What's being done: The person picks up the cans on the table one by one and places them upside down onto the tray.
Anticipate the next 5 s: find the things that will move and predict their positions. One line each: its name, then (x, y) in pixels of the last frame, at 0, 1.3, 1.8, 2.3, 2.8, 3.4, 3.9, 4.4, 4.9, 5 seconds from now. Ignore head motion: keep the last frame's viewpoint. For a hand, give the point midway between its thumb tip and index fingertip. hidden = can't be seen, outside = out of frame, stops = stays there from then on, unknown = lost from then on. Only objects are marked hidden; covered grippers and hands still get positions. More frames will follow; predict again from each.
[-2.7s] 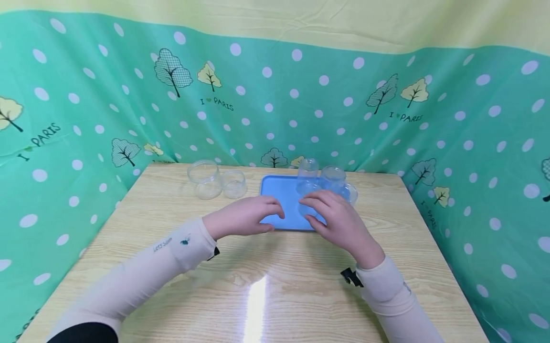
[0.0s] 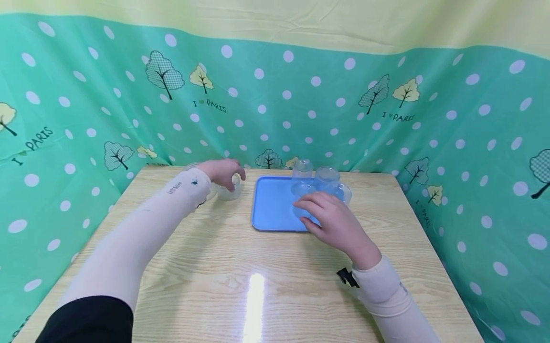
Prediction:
small clear plastic jar: (229, 186) (229, 186) (230, 186) (234, 184) (237, 180) (241, 182) (243, 186) (246, 193) (252, 200) (252, 202)
left hand: (235, 186) (232, 189) (232, 187) (234, 185) (235, 181) (237, 185) (239, 189) (240, 197) (244, 204) (245, 206)

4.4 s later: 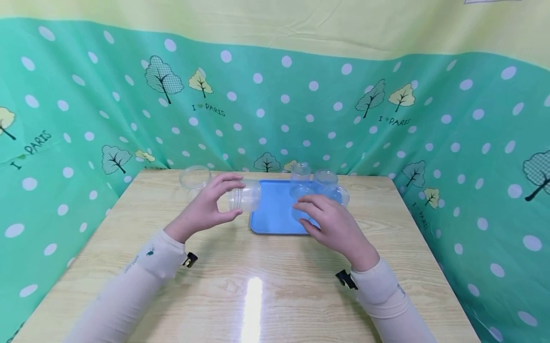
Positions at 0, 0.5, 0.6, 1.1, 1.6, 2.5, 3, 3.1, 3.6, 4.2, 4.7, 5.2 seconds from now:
small clear plastic jar: (245, 196) (252, 203) (252, 205) (256, 214) (259, 217) (265, 221) (266, 222) (267, 222) (267, 223) (267, 222) stops
left hand: (239, 200) (243, 207) (243, 209) (246, 217) (248, 222) (255, 229) (256, 230) (256, 230) (255, 230) (255, 229) (252, 227) (248, 223)
right hand: (294, 216) (291, 216) (291, 216) (289, 215) (287, 217) (277, 230) (276, 233) (276, 233) (274, 234) (274, 233) stops

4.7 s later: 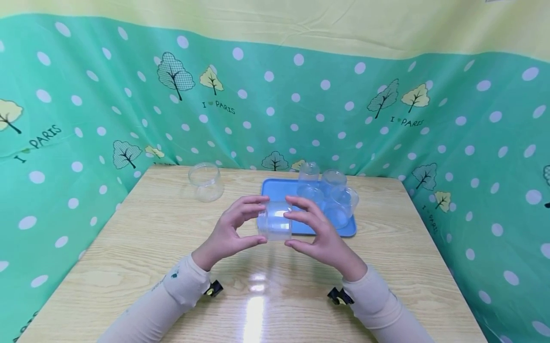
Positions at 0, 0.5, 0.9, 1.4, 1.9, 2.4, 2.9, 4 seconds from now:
small clear plastic jar: (275, 220) (276, 217) (279, 213) (284, 203) (288, 184) (287, 173) (284, 166) (277, 166)
left hand: (262, 226) (258, 222) (254, 220) (254, 218) (261, 227) (265, 236) (265, 240) (266, 251)
right hand: (282, 232) (284, 229) (287, 225) (290, 212) (291, 193) (289, 180) (284, 169) (271, 168)

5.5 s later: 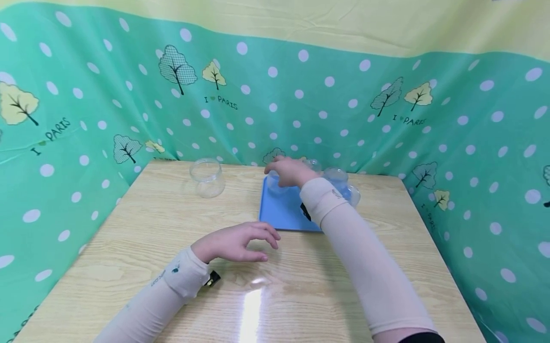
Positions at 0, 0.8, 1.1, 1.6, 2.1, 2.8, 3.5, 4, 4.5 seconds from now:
right hand: (271, 178) (271, 179) (272, 180) (272, 181) (271, 180) (268, 178) (266, 168) (269, 166) (273, 171)

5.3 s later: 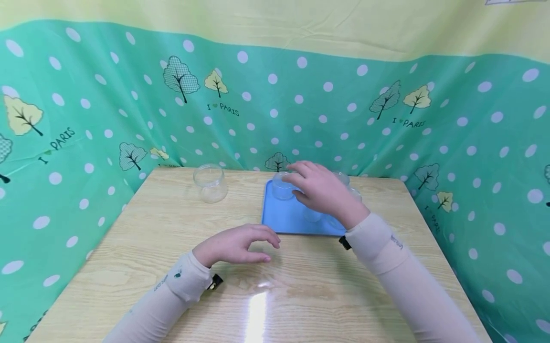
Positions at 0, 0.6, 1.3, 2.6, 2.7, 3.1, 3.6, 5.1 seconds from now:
left hand: (271, 257) (271, 256) (271, 256) (270, 252) (270, 251) (270, 249) (270, 248) (254, 224)
right hand: (284, 186) (290, 196) (297, 207) (297, 221) (296, 222) (294, 226) (293, 227) (295, 231)

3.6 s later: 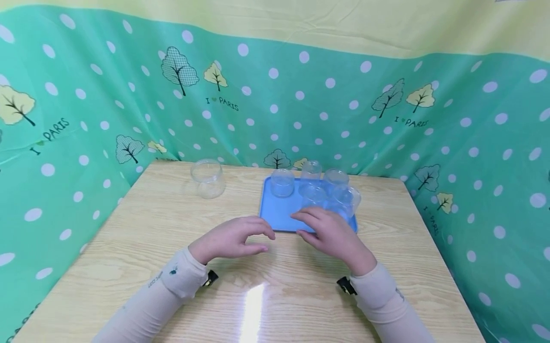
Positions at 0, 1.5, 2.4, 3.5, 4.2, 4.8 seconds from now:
left hand: (267, 247) (252, 222) (228, 186) (214, 173) stops

